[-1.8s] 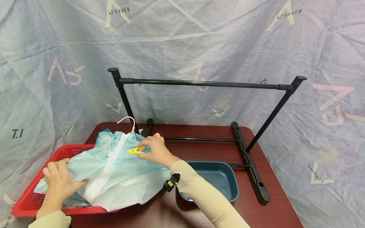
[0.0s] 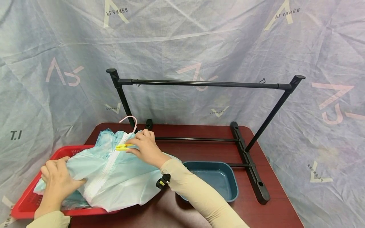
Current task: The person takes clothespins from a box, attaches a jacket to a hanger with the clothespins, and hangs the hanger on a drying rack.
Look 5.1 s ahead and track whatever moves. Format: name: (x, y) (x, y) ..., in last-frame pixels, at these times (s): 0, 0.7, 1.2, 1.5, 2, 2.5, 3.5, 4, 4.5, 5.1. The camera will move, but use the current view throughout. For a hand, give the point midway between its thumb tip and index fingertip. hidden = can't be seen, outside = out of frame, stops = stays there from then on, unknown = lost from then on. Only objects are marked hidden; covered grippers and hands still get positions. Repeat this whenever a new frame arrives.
pink hanger: (135, 130) (136, 128) (137, 127) (138, 126) (140, 124) (141, 123) stops
yellow clothespin: (124, 148) (121, 145) (121, 143) (120, 141) stops
left hand: (75, 169) (75, 169) (75, 167) (74, 166) (74, 165) (74, 164) (74, 163) stops
right hand: (125, 149) (124, 146) (123, 144) (122, 143) (122, 141) (122, 141) (120, 140) stops

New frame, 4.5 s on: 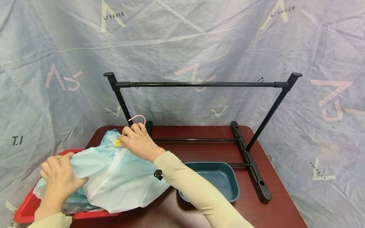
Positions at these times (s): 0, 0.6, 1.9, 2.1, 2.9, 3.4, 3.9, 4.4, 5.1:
right hand: (119, 143) (119, 144) (128, 146) (130, 146) (139, 148) (144, 148) (149, 150) (153, 154) (160, 157)

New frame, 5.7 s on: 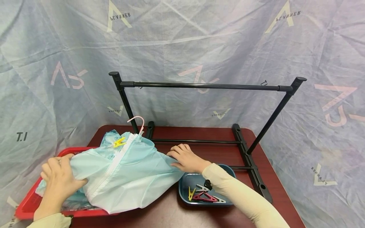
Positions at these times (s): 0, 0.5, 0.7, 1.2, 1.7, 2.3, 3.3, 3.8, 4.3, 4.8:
right hand: (169, 161) (173, 165) (176, 166) (181, 172) (184, 175) (186, 182) (189, 190) stops

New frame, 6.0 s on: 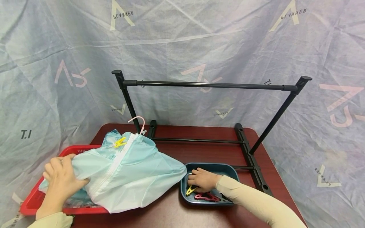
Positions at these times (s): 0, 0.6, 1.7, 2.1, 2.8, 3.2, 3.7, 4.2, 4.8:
yellow clothespin: (190, 190) (192, 188) (193, 184) (193, 182) (194, 178) (195, 176) (194, 173) (193, 169) (191, 165)
right hand: (193, 190) (194, 188) (195, 184) (196, 182) (197, 179) (198, 177) (197, 174) (196, 170) (194, 168)

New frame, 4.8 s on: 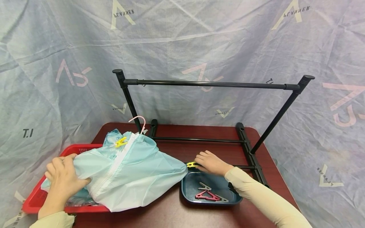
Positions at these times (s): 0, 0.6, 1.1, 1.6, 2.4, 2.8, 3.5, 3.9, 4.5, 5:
yellow clothespin: (192, 165) (190, 162) (188, 161) (186, 160) (182, 159) (180, 159) (176, 157) (174, 157) stops
right hand: (195, 167) (193, 165) (192, 162) (190, 162) (186, 160) (184, 160) (180, 159) (178, 158) (175, 158) (174, 158)

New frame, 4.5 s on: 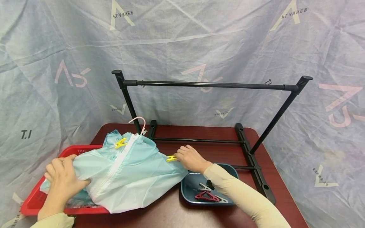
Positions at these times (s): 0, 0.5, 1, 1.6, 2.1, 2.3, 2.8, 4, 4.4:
pink hanger: (143, 129) (143, 129) (142, 129) (140, 130) (139, 132) stops
right hand: (175, 159) (174, 159) (173, 159) (171, 157) (170, 156) (170, 156) (168, 158) (166, 169) (166, 170)

